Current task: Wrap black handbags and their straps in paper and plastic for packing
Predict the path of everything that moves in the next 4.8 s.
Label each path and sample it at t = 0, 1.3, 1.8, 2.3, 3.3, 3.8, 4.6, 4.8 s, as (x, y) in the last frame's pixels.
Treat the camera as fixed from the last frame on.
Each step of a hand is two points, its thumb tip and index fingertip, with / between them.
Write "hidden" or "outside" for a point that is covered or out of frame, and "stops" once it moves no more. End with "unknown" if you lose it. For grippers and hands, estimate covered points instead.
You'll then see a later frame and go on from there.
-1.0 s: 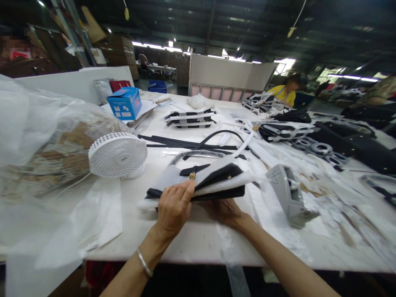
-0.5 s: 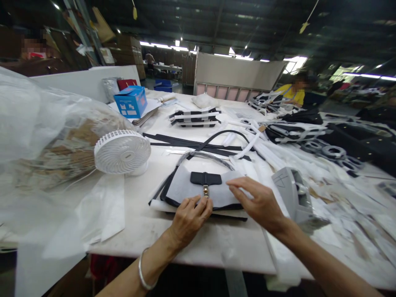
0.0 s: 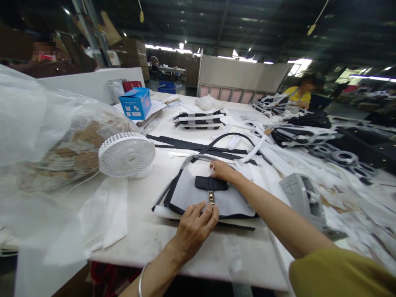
white foam pad: hidden hidden hidden outside (204, 198) stops
left hand: (212, 216)/(218, 209) (203, 221)/(216, 209) (202, 220)/(215, 212) (204, 222)/(212, 214) (206, 222)/(212, 214) (206, 223)/(212, 214) (203, 224)/(210, 210) (202, 223)/(210, 209)
right hand: (212, 176)/(209, 168) outside unknown

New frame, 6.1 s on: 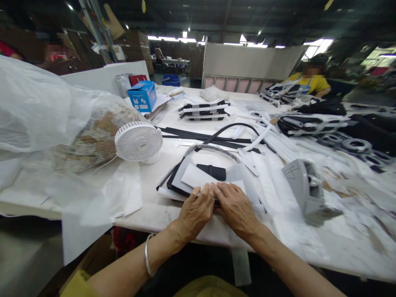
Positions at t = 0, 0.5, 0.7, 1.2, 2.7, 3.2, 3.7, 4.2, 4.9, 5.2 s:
translucent paper strip: (240, 257) (240, 257) (240, 257) (240, 257) (229, 161) (232, 180) (229, 189) (231, 185) (230, 190) (232, 189)
left hand: (210, 201)/(215, 191) (208, 201)/(214, 189) (211, 204)/(217, 191) (220, 182)/(219, 182) (223, 182)/(223, 171) (222, 182)/(223, 171) (224, 187)/(233, 183) (222, 185)/(231, 180) (224, 188)/(231, 188) (230, 203)/(233, 200)
right hand: (218, 199)/(212, 185) (226, 199)/(216, 189) (231, 203)/(219, 191) (228, 205)/(219, 193) (226, 156)/(228, 146) (228, 177)/(226, 180) (232, 195)/(225, 195) (240, 192)/(234, 196) (233, 209)/(224, 200) (234, 209)/(227, 200)

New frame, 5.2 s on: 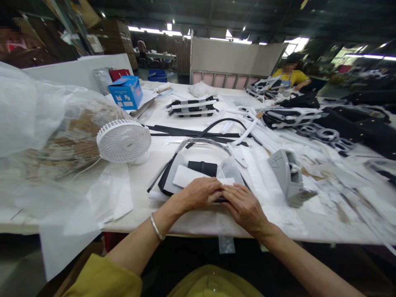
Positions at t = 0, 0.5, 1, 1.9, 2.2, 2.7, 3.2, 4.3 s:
translucent paper strip: (223, 181) (225, 184) (225, 213) (224, 196) (221, 182) (221, 180) (223, 181) (226, 181)
left hand: (221, 196)/(224, 192) (218, 202)/(223, 199) (218, 202)/(225, 196) (217, 201)/(226, 197) (214, 200)/(219, 175) (222, 195)/(218, 172) (222, 198)/(226, 190) (223, 200)/(227, 191)
right hand: (225, 201)/(218, 192) (226, 202)/(221, 195) (233, 237)/(219, 230) (228, 203)/(221, 208) (223, 187)/(218, 191) (220, 180)/(220, 184) (220, 180)/(222, 185) unknown

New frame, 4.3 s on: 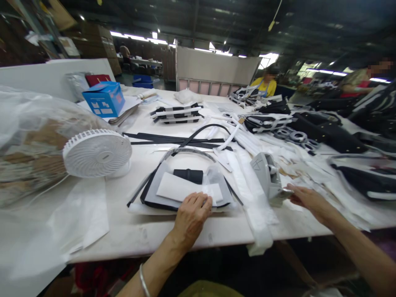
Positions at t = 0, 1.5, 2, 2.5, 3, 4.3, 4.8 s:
translucent paper strip: (212, 188) (210, 188) (210, 192) (209, 195) (208, 193) (209, 188) (207, 177)
left hand: (209, 209)/(213, 200) (208, 206)/(211, 200) (208, 205)/(211, 201) (207, 204)/(211, 199) (207, 203)/(211, 199) (203, 208)/(203, 192) (175, 210)/(177, 193)

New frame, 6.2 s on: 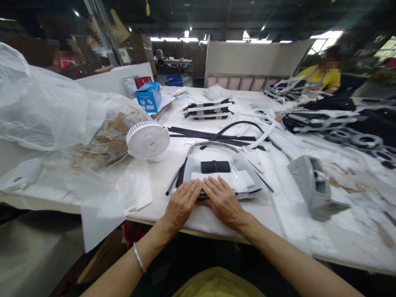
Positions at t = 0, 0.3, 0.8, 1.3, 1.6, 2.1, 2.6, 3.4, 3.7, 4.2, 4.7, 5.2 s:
translucent paper strip: hidden hidden (292, 218) (292, 218) (290, 219) (294, 221) (203, 255) (204, 191) (204, 188) stops
left hand: (191, 195)/(202, 183) (190, 196)/(204, 185) (197, 193)/(204, 183) (198, 193)/(204, 182) (199, 192)/(204, 182) (198, 193)/(203, 183) (193, 198)/(201, 186) (194, 196)/(200, 186) (194, 197)/(204, 186) (199, 196)/(204, 183) (197, 191)/(202, 182) (199, 189)/(203, 182)
right hand: (205, 196)/(198, 184) (206, 195)/(200, 183) (309, 205)/(307, 209) (290, 218)/(288, 214) (283, 214)/(285, 220) (297, 206)/(298, 214) (226, 259)/(237, 262) (201, 162)/(203, 163) (198, 155)/(198, 156) (196, 147)/(195, 147) (215, 200)/(201, 183) (213, 186)/(202, 180)

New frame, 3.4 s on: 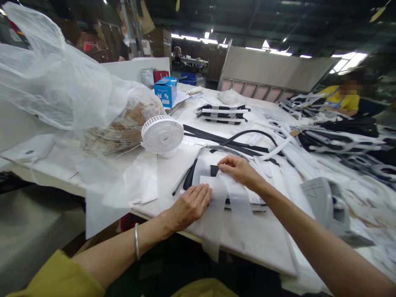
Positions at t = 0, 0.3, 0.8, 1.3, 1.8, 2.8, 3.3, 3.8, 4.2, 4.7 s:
black handbag with gold clasp: (226, 183) (226, 181) (225, 181) (230, 181) (233, 180) (240, 179) (232, 167) (230, 182) stops
white foam pad: (229, 188) (229, 188) (229, 188) (229, 188) (229, 188) (242, 174) (233, 163) (233, 188) stops
translucent paper strip: (254, 193) (254, 193) (254, 193) (254, 193) (254, 193) (265, 184) (255, 170) (253, 191) stops
translucent paper strip: (220, 198) (217, 194) (213, 190) (213, 193) (215, 192) (207, 181) (206, 178) (215, 197) (214, 206) (211, 205)
left hand: (205, 201)/(212, 191) (205, 201)/(217, 192) (209, 202)/(216, 188) (209, 196)/(214, 187) (210, 194)/(215, 187) (189, 185)/(208, 173) (194, 176)/(206, 166) (203, 193)/(212, 186) (203, 201)/(213, 190) (200, 203)/(212, 192)
right hand: (218, 167)/(218, 168) (211, 158)/(211, 159) (209, 149)/(207, 149) (225, 209)/(214, 189) (225, 194)/(214, 186) unknown

